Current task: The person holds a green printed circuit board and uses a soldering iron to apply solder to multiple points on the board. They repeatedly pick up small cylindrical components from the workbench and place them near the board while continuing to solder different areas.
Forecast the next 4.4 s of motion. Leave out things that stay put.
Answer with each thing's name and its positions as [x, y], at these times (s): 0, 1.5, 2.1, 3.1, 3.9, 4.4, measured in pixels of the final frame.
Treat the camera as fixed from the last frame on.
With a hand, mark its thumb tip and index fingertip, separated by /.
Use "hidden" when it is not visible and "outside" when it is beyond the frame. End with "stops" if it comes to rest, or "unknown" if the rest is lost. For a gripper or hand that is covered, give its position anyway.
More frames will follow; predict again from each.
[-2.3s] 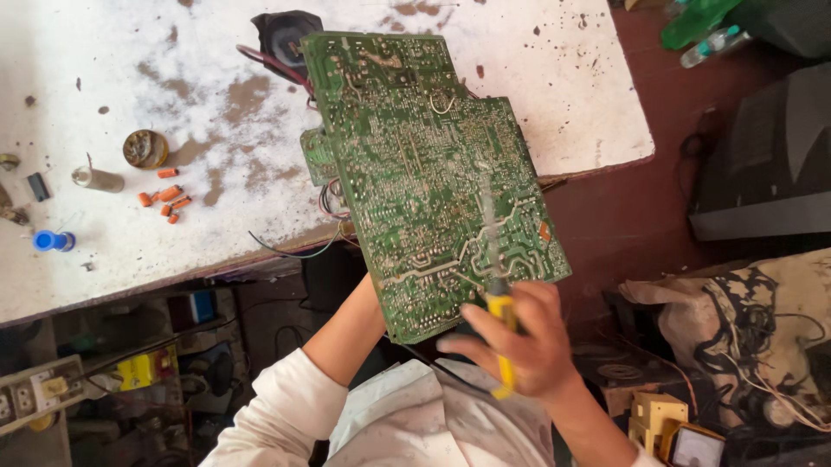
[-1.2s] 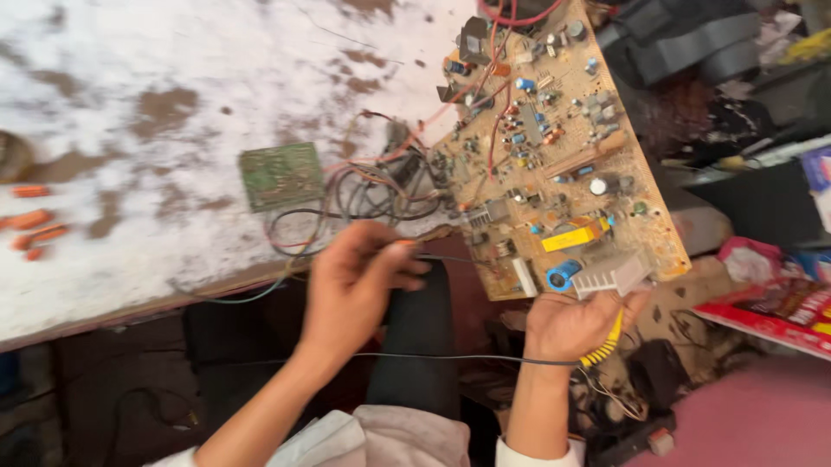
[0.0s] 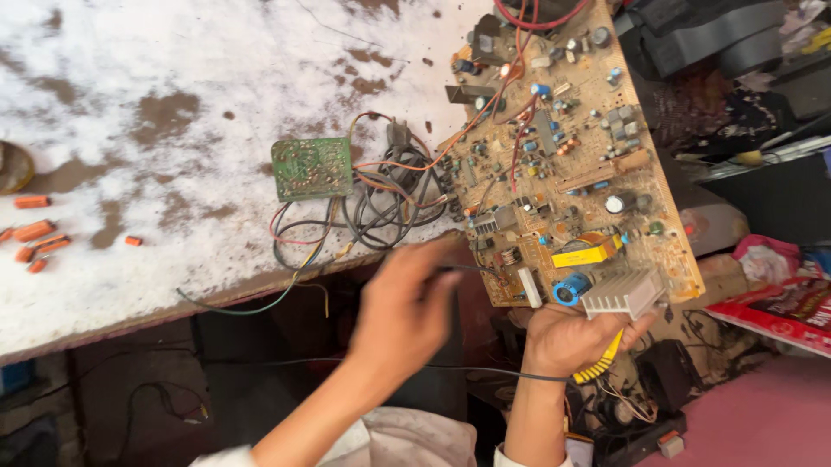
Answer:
large green printed circuit board: [571, 162] [445, 249] [432, 242] [440, 243] stops
yellow-handled soldering iron: [613, 340] [536, 355] [563, 342] [561, 336] [559, 333] [561, 340]
left hand: [439, 275]/[440, 244] [416, 258]/[435, 253] [423, 254]/[443, 248] [429, 253]/[450, 249] [432, 252]/[455, 249] [435, 252]/[458, 250]
right hand: [624, 297]/[639, 283] [487, 417]/[523, 385] [589, 351]/[576, 337] [581, 342]/[570, 328] [579, 338]/[567, 327] [578, 346]/[570, 334]

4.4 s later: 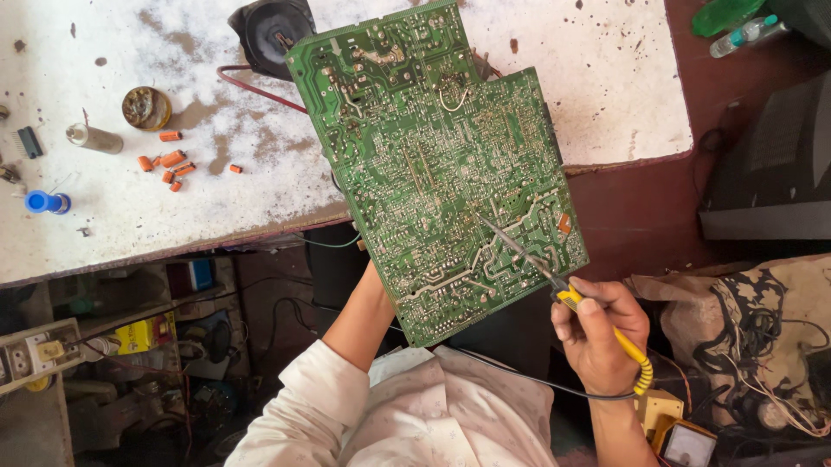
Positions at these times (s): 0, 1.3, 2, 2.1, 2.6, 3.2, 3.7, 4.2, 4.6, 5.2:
large green printed circuit board: [438, 175] [443, 176] [442, 176] [443, 177] [456, 185] [487, 168] [466, 154] [647, 57] [679, 52] [600, 30]
yellow-handled soldering iron: [566, 293] [575, 295] [565, 309] [564, 311] [648, 205] [548, 277] [599, 255] [722, 299] [746, 280] [657, 280]
tiny dark blue capacitor: hidden hidden hidden hidden hidden hidden [228, 187] [203, 189] stops
left hand: [425, 184]/[453, 183] [433, 183]/[461, 184] [435, 183]/[464, 185] [435, 184]/[464, 187] [434, 186]/[463, 191] [454, 213]/[474, 216] [191, 223]/[179, 204] [360, 244]/[349, 212] [492, 234]/[516, 193] [540, 129]/[583, 124]
right hand: [586, 302]/[579, 287] [600, 304]/[589, 290] [579, 323]/[578, 305] [577, 328]/[576, 308] [689, 211]/[668, 204] [497, 315]/[527, 300] [534, 284]/[567, 271] [727, 241]/[741, 228] [787, 239]/[810, 192] [641, 281]/[645, 235]

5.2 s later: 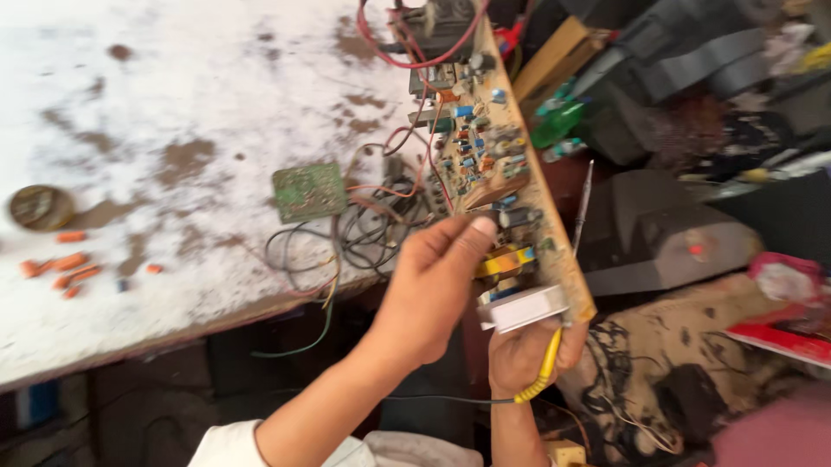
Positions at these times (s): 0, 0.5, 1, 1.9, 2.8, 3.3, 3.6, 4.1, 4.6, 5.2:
large green printed circuit board: [506, 169] [408, 240] [390, 232] [356, 219] [379, 240] [394, 235] [397, 233] [393, 235] [389, 236] [386, 235]
yellow-handled soldering iron: [562, 318] [459, 330] [337, 304] [35, 239] [464, 346] [458, 344] [457, 345] [458, 358] [446, 374] [444, 367]
left hand: [487, 225]/[507, 221] [354, 294]/[368, 281] [348, 312]/[362, 297] [323, 290]/[346, 287] [334, 310]/[353, 295] [352, 310]/[364, 295] [355, 313]/[364, 293] [348, 312]/[360, 292] stops
right hand: [554, 319]/[548, 290] [421, 381]/[438, 351] outside [33, 252]/[28, 228] [489, 344]/[465, 330] [477, 345]/[461, 331] [477, 342]/[458, 332] [467, 366]/[461, 340] [456, 380]/[448, 353] [453, 377]/[450, 349]

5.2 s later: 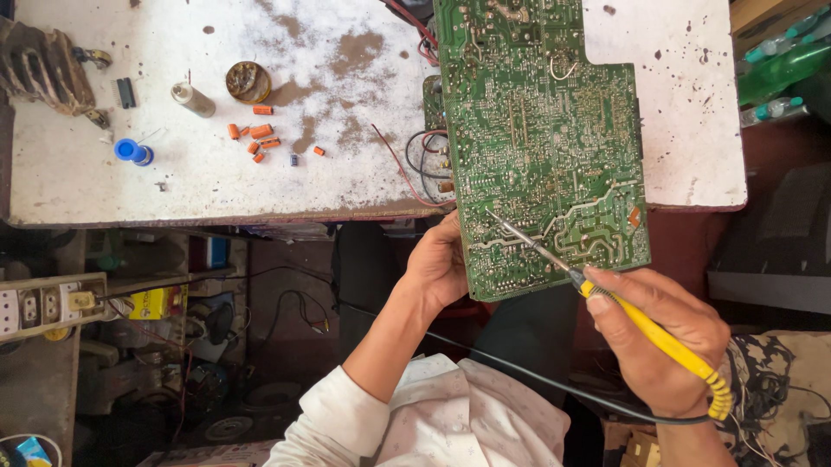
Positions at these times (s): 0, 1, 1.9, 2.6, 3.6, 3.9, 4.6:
yellow-handled soldering iron: [586, 287] [556, 315] [554, 318] [587, 306] [590, 293] [586, 294] [566, 315]
left hand: [475, 214]/[491, 200] [468, 220]/[484, 208] [468, 224]/[485, 212] [467, 228]/[480, 213] [482, 232]/[490, 213] stops
right hand: [594, 301]/[600, 269] [550, 327]/[569, 294] [549, 328]/[567, 297] [608, 315]/[601, 294] [621, 293]/[595, 292] [619, 290]/[595, 300] [597, 318]/[573, 330]

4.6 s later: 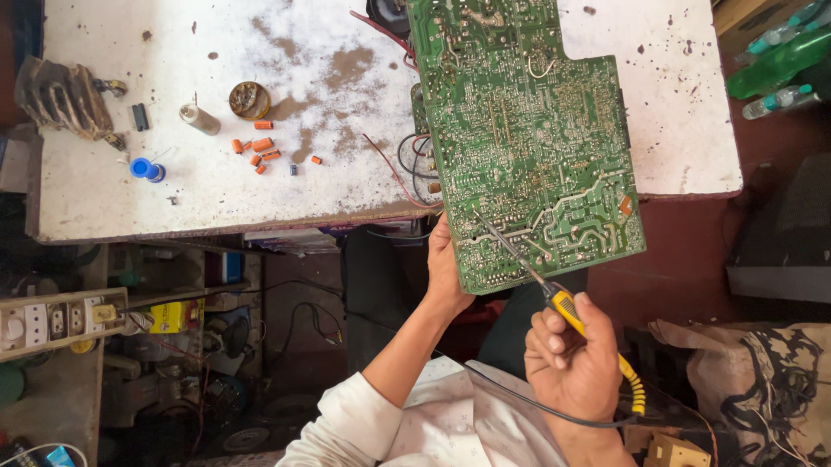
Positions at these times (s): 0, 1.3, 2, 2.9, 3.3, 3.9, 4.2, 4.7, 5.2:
yellow-handled soldering iron: [557, 296] [549, 302] [571, 275] [578, 288] [574, 277] [573, 274] [569, 280] [560, 287] [541, 276]
left hand: [475, 220]/[479, 205] [473, 223]/[476, 207] [474, 218]/[479, 206] [466, 207]/[484, 197] [462, 203]/[482, 195] [462, 204]/[488, 196] [465, 205]/[492, 196] [465, 208]/[492, 199] [445, 227]/[458, 229]
right hand: [587, 296]/[565, 309] [572, 306]/[553, 292] [594, 278]/[577, 263] [587, 297]/[585, 274] [588, 286]/[580, 266] [589, 282]/[580, 263] [580, 288]/[574, 267] [567, 296]/[567, 271] [510, 306]/[523, 281]

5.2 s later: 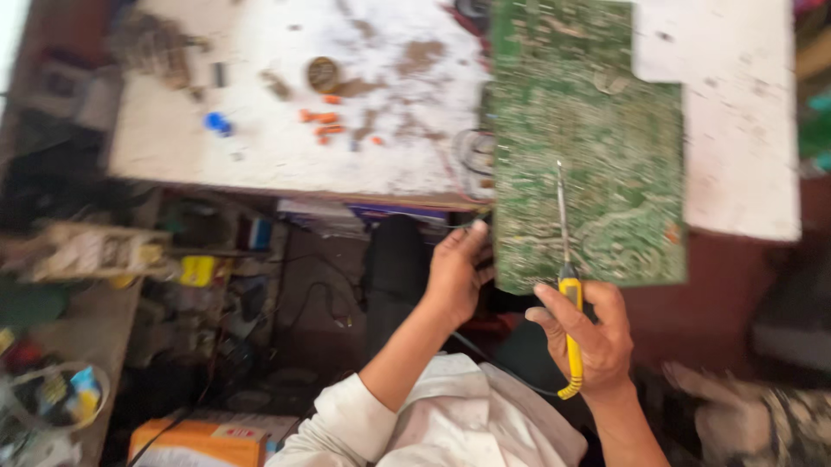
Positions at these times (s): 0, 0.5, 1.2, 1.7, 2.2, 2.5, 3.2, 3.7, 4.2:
large green printed circuit board: [587, 145] [580, 146] [584, 135] [579, 133] [782, 83] outside [766, 73] [567, 153] [538, 165]
yellow-handled soldering iron: [570, 285] [561, 261] [563, 256] [543, 244] outside outside outside [590, 269] hidden
larger dark capacitor with grey stripe: [475, 226] [357, 146] [360, 112] [341, 107] stops
left hand: [479, 225]/[491, 229] [356, 158]/[347, 136] [352, 116]/[353, 104] [458, 190]/[451, 165] [561, 201]/[554, 161] [620, 203]/[621, 156] [663, 59]/[676, 33] [534, 103]/[558, 108] [512, 104]/[533, 108]
right hand: [533, 310]/[551, 287] [509, 288]/[533, 268] [506, 284]/[531, 260] [500, 267]/[525, 244] outside outside [808, 261]/[816, 250] [532, 301]/[562, 282] [826, 401]/[815, 367]

